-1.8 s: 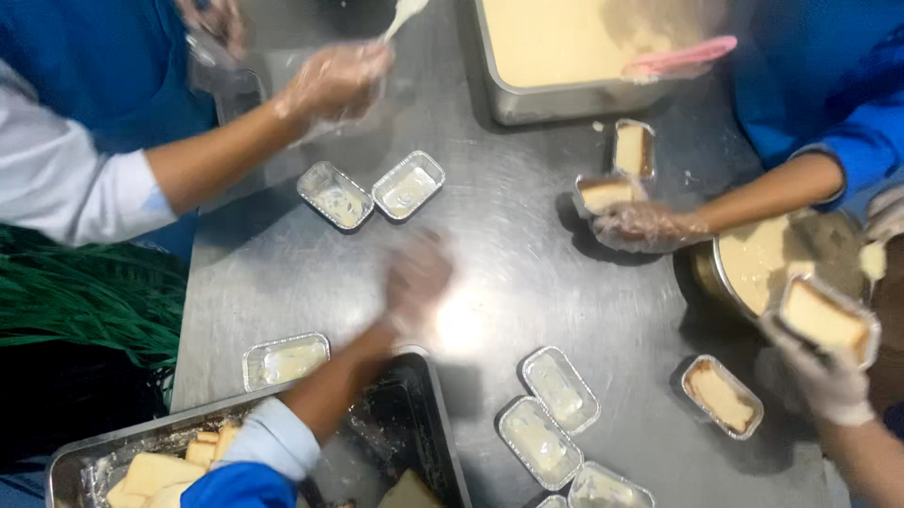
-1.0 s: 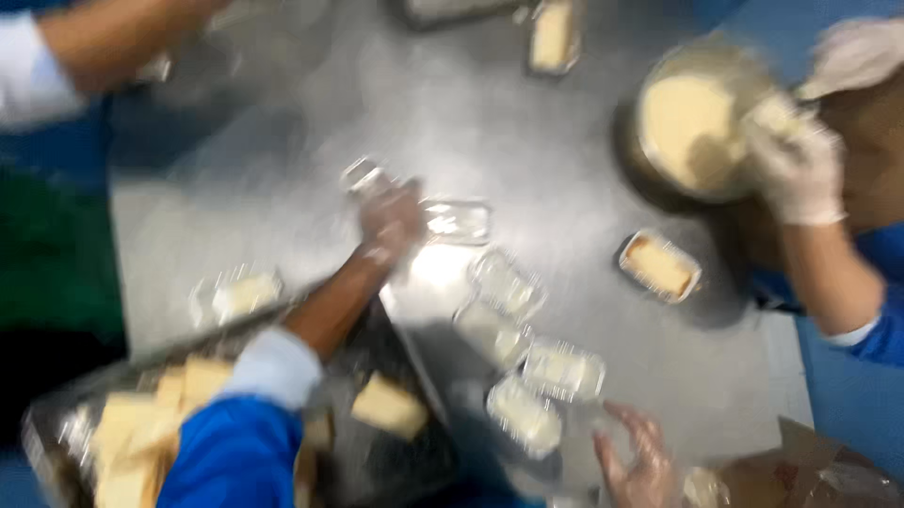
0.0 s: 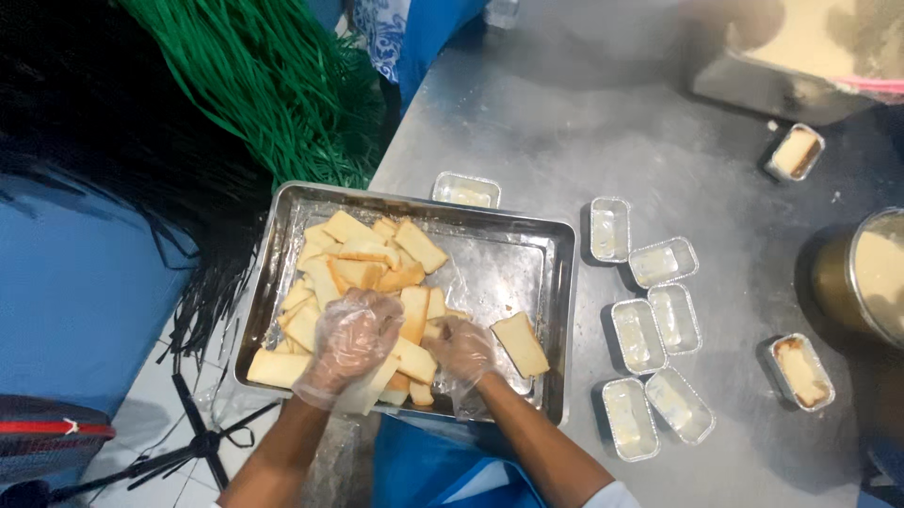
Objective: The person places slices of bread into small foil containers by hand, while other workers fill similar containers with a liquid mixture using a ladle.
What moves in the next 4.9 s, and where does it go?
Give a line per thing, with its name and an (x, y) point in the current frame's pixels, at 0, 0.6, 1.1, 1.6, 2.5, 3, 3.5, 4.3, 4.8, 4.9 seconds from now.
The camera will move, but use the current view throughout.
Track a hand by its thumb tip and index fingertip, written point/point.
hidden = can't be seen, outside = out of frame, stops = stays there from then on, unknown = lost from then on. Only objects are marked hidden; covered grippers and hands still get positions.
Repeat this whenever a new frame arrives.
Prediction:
small foil container: (630, 419) (630, 419) (630, 419) (630, 419) (636, 425) (651, 435) (642, 426) stops
stacked bread slices: (520, 344) (596, 370) (653, 415) (644, 408) (639, 424) (651, 433) (641, 427) stops
stacked bread slices: hidden (494, 307) (494, 307) (494, 307) (494, 307) (494, 307) (517, 315) (544, 322) (567, 338) (584, 341)
left hand: (398, 320)/(396, 311) (580, 357)/(579, 327) (681, 396)/(687, 381) (684, 387)/(683, 376) (670, 407)/(650, 410) (666, 394)/(656, 388) (525, 325)/(512, 300) (535, 335)/(542, 338) (551, 324)/(571, 315) (573, 331)/(591, 316)
right hand: (423, 342)/(436, 334) (639, 397)/(641, 382) (703, 451)/(706, 425) (692, 439)/(693, 412) (684, 454)/(682, 446) (672, 473)/(673, 461) (546, 354)/(559, 341) (552, 353)/(568, 321) (579, 366)/(593, 343) (594, 372)/(611, 352)

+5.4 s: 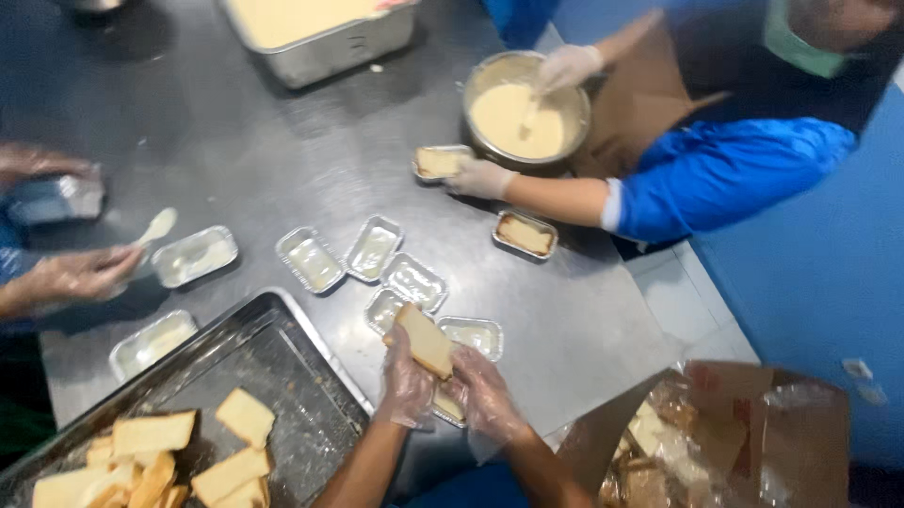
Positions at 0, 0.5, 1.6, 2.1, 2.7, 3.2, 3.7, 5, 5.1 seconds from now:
small foil container: (472, 337) (465, 339) (488, 332) (499, 317) (554, 304) (435, 124) stops
small foil container: (448, 404) (448, 404) (434, 389) (439, 392) (469, 407) (458, 394) stops
stacked bread slices: (448, 404) (448, 404) hidden (424, 377) (444, 387) (458, 394) stops
stacked bread slices: (422, 340) (465, 337) (486, 330) (497, 317) (554, 304) (437, 124) stops
stacked bread slices: (246, 416) (246, 416) (246, 416) (246, 416) (246, 416) (225, 427) (251, 419) (400, 307) (397, 303)
left hand: (391, 328)/(413, 306) (444, 325)/(441, 317) (475, 375)/(463, 354) (500, 354)/(496, 342) (478, 403)/(479, 371) (190, 479)/(189, 479) (205, 450)/(222, 425) (378, 297)/(362, 290) (377, 299)/(361, 288)
right hand: (456, 357)/(444, 351) (493, 335)/(487, 325) (494, 345)/(496, 329) (506, 366)/(506, 348) (500, 366)/(504, 347) (210, 445)/(242, 399) (244, 429)/(255, 422) (411, 313)/(417, 305) (412, 313)/(416, 302)

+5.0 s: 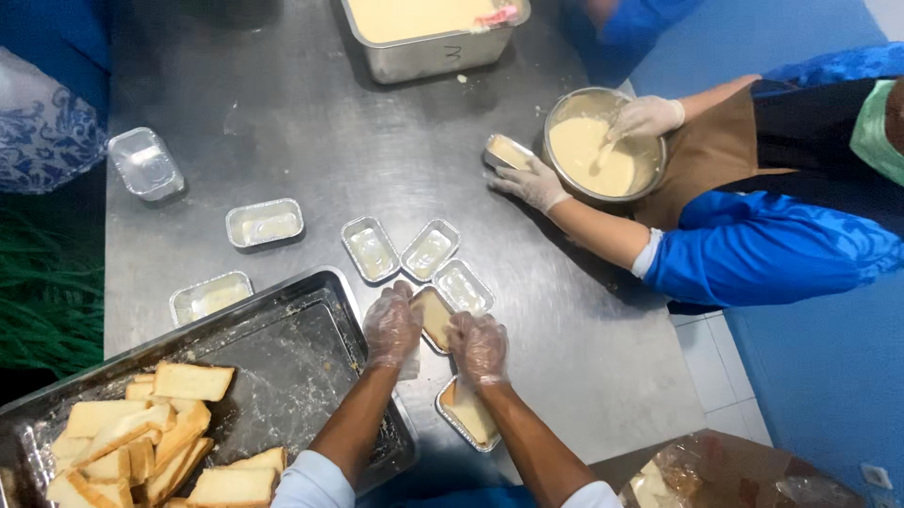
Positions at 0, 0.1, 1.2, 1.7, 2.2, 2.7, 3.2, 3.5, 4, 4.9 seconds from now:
small foil container: (463, 286) (463, 286) (463, 286) (463, 286) (463, 286) (463, 286) (463, 286) (463, 286) (463, 286) (477, 264)
small foil container: (435, 319) (434, 315) (472, 315) stops
stacked bread slices: (435, 319) (434, 315) (472, 315) stops
bread slice: hidden hidden (224, 505) (252, 473) (356, 403) (383, 379) (377, 389) (356, 388) (408, 338) (476, 264)
bread slice: hidden hidden hidden hidden hidden (377, 390) (373, 381) (335, 410) (329, 423) (329, 423)
left hand: (420, 306)/(407, 296) (419, 308)/(406, 295) (180, 458)/(181, 442) (163, 504)/(175, 490) (332, 402)/(331, 368) (367, 403)/(352, 366) (356, 392)/(361, 368) (300, 406)/(316, 382) (396, 340)/(392, 317) (467, 265)/(451, 254)
right hand: (449, 329)/(456, 323) (452, 329)/(457, 319) outside/(228, 470) (236, 504)/(250, 469) (346, 426)/(342, 405) (370, 414)/(362, 396) (362, 425)/(358, 390) (346, 426)/(352, 386) (438, 346)/(428, 357) (498, 265)/(505, 266)

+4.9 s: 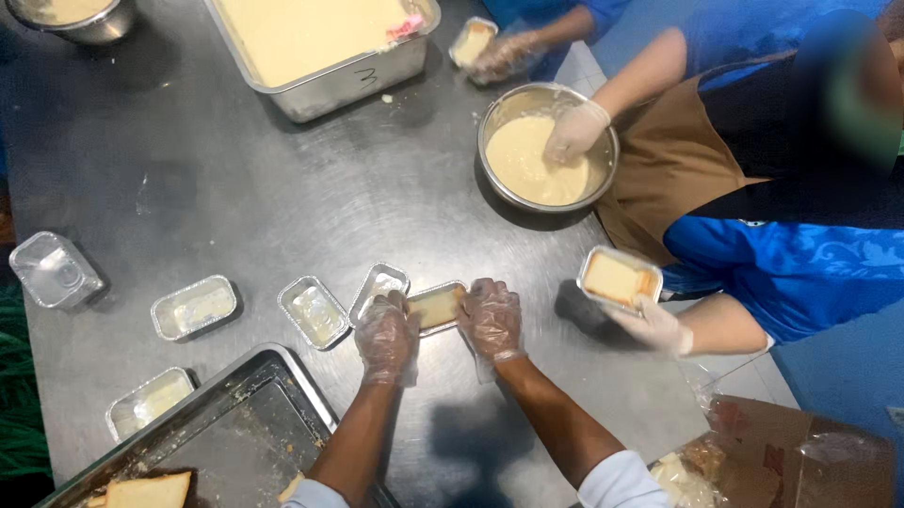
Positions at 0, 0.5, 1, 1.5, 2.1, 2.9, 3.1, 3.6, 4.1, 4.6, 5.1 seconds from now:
small foil container: (314, 312) (314, 312) (303, 338) (375, 440) (380, 448) (416, 404) (420, 394) (598, 147) stops
small foil container: (381, 289) (381, 289) (370, 296) (417, 362) (426, 348) stops
small foil container: (435, 308) (500, 296) (506, 285) (506, 285) (506, 285) (506, 285) (506, 285) hidden hidden hidden hidden
bread slice: (435, 306) (497, 297) (506, 285) (506, 285) (506, 285) (506, 285) (506, 285) hidden hidden hidden hidden
bread slice: (315, 501) (315, 501) (315, 501) (315, 501) (315, 501) (315, 501) (315, 501) (313, 500) (327, 471) (381, 396) (428, 347)
bread slice: outside outside outside outside (343, 495) (420, 394) (424, 386) (598, 147) stops
bread slice: (147, 492) (147, 492) (147, 492) (147, 492) (147, 492) (147, 492) (147, 492) (161, 501) (294, 462) (368, 399) (424, 353)
left hand: (422, 315)/(402, 307) (402, 363)/(388, 356) outside outside outside (386, 392)/(379, 397) (378, 402)/(376, 411) outside/(109, 506) (260, 492)/(287, 475) (350, 409)/(367, 394) (401, 345)/(394, 338)
right hand: (455, 309)/(464, 307) (501, 286)/(513, 287) (316, 354)/(336, 342) (400, 444)/(418, 414) outside (437, 415)/(439, 397) (444, 424)/(446, 413) outside/(289, 500) outside/(288, 498) (372, 424)/(382, 399) (434, 360)/(436, 354)

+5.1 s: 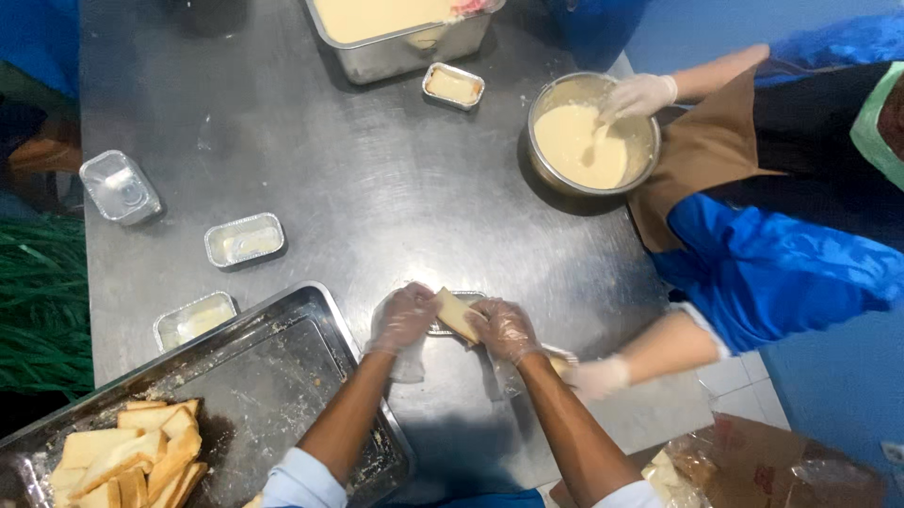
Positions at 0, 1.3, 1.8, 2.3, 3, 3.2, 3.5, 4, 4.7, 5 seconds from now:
small foil container: (455, 313) (467, 311) (549, 263) stops
small foil container: (195, 320) (195, 320) (195, 320) (197, 331) (381, 280) (435, 327) stops
small foil container: (243, 240) (243, 240) (243, 240) (235, 248) (462, 322) (451, 375) (457, 390) stops
bread slice: (456, 315) (468, 309) (549, 263) stops
left hand: (437, 302)/(430, 297) (441, 310)/(429, 306) (330, 285)/(336, 283) (114, 341)/(117, 334) (319, 257)/(314, 257) (335, 301)/(334, 290) (127, 435)/(148, 407) outside outside outside/(262, 476)
right hand: (467, 319)/(468, 315) (466, 327)/(472, 309) (477, 302)/(485, 285) (198, 276)/(187, 206) (413, 349)/(437, 298) (400, 413)/(421, 354) (299, 466)/(290, 447) outside outside outside/(306, 486)

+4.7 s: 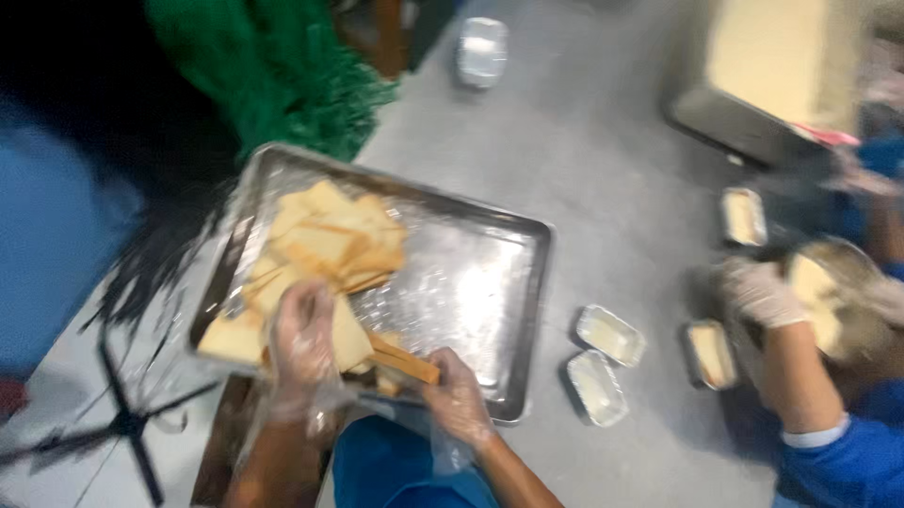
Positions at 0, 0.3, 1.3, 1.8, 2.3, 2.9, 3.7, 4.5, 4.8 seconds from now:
small foil container: (596, 387) (596, 387) (596, 387) (618, 381) (633, 386) (645, 387) (627, 395) stops
stacked bread slices: (381, 350) (544, 351) (671, 377) (669, 382) (674, 388) (667, 388) (627, 395) stops
stacked bread slices: hidden (348, 344) (348, 344) (348, 344) (348, 344) (348, 344) (355, 363) (543, 334) (624, 349)
left hand: (325, 302)/(323, 291) (497, 349)/(524, 325) (649, 347)/(644, 342) (651, 362)/(632, 360) (655, 360)/(645, 356) (626, 358)/(629, 345) (339, 344)/(321, 339) (583, 314)/(580, 303) (680, 328)/(674, 320)
right hand: (418, 380)/(425, 367) (545, 374)/(541, 357) (667, 394)/(660, 388) (664, 394)/(662, 399) (671, 400)/(669, 403) (684, 412)/(690, 407) (371, 371)/(371, 339) (612, 350)/(604, 350) (698, 352)/(694, 342)

